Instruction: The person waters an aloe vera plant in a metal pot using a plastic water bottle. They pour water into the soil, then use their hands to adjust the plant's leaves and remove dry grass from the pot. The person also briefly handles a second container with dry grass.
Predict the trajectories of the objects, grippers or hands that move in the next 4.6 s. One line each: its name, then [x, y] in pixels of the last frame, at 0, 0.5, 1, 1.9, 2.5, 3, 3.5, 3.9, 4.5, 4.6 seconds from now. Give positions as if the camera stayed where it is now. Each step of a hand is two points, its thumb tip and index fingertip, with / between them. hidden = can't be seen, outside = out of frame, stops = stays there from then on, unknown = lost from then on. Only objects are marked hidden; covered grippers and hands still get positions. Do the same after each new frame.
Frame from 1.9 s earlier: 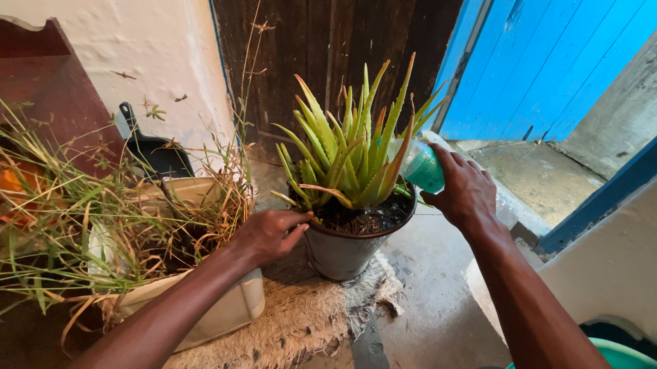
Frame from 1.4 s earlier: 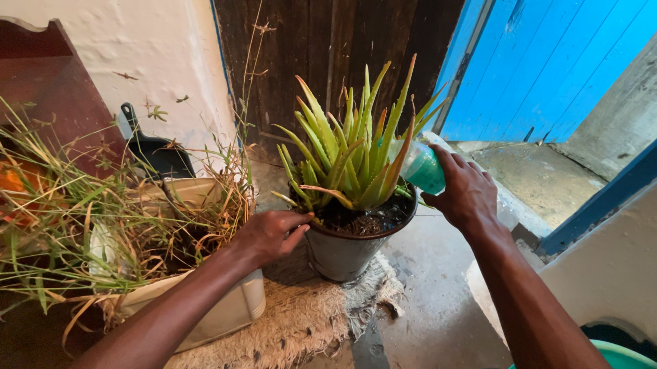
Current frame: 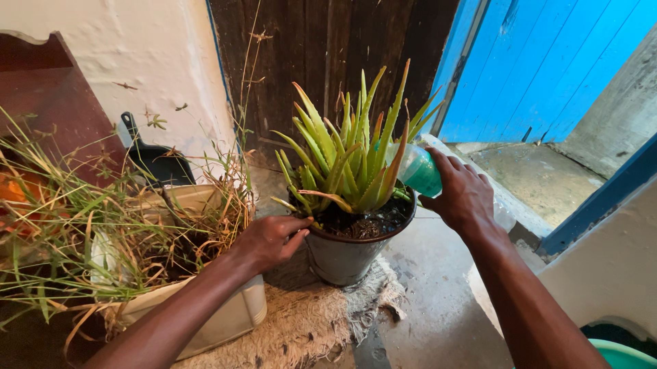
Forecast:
clear plastic water bottle with green label: [443, 186] [445, 186] [444, 186] [455, 187] [475, 194] [501, 187] [482, 203] [475, 190] [474, 185] [475, 184]
right hand: [419, 202]/[429, 148] [419, 203]/[429, 149] [419, 203]/[429, 148] [427, 202]/[441, 147] [448, 206]/[461, 152] [468, 196]/[493, 142] [456, 221]/[463, 169] [453, 208]/[444, 156] [453, 200]/[439, 151] [454, 202]/[436, 152]

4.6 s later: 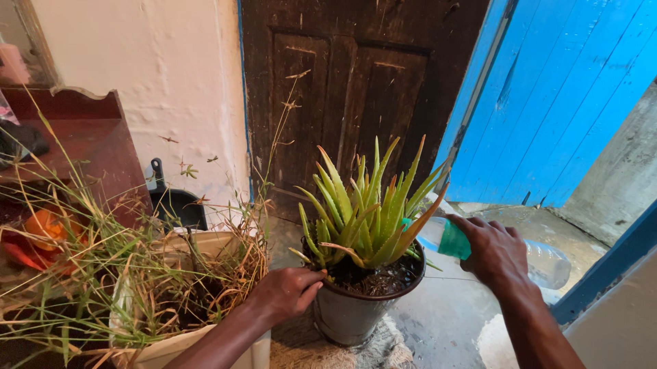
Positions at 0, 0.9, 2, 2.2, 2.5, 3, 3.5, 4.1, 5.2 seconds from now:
clear plastic water bottle with green label: [483, 247] [490, 242] [490, 244] [490, 245] [490, 246] [512, 251] [553, 223] [534, 211] [509, 222]
right hand: [465, 263]/[447, 216] [464, 260]/[450, 211] [468, 262]/[451, 214] [467, 264]/[449, 216] [469, 263]/[450, 216] [485, 267]/[471, 215] [517, 248]/[513, 183] [499, 238]/[480, 172] [489, 248]/[453, 194]

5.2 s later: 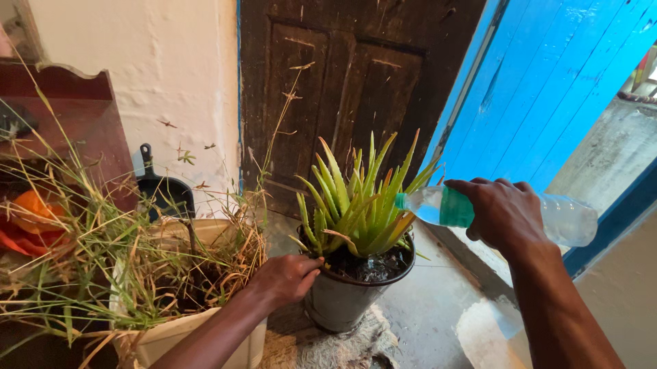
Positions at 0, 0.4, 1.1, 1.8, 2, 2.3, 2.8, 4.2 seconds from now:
clear plastic water bottle with green label: [495, 212] [501, 210] [509, 215] [509, 218] [511, 218] [510, 221] [492, 227] [604, 194]
left hand: [317, 274]/[321, 265] [316, 273]/[320, 264] [317, 271]/[321, 263] [317, 271]/[321, 263] [317, 271]/[321, 263] [318, 271]/[322, 263] [325, 266]/[328, 254] [405, 228]/[394, 228]
right hand: [477, 236]/[446, 186] [481, 235]/[452, 181] [490, 236]/[458, 187] [497, 243]/[455, 193] [501, 242]/[457, 194] [495, 246]/[458, 194] [465, 234]/[473, 190] [589, 162]/[606, 150]

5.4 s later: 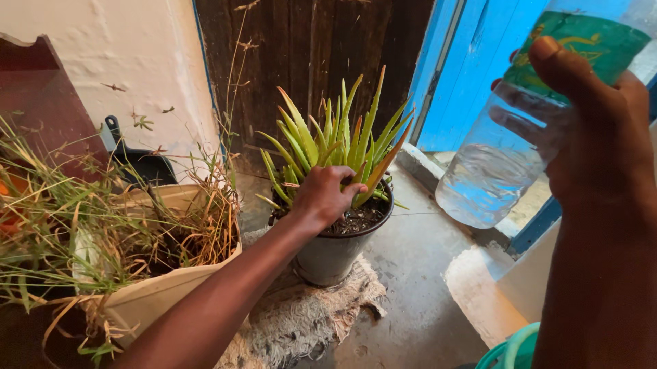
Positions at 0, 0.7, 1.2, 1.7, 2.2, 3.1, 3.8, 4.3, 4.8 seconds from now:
clear plastic water bottle with green label: [544, 103] [532, 119] [536, 118] [545, 108] [542, 102] [530, 104] [542, 105] [541, 103] [533, 108]
left hand: [366, 187]/[355, 178] [372, 167]/[373, 161] [375, 176]/[377, 165] [352, 195]/[358, 174] [304, 194]/[291, 202] [309, 178]/[327, 160] [323, 154]/[322, 146] [303, 153]/[304, 142] [252, 187]/[252, 192]
right hand: [546, 61]/[533, 40] [516, 84]/[514, 63] [522, 82]/[521, 63] [523, 79]/[530, 60] [516, 79]/[535, 57] [504, 82]/[519, 63] [515, 85]/[530, 69] [517, 81]/[536, 61] [505, 85]/[529, 58]

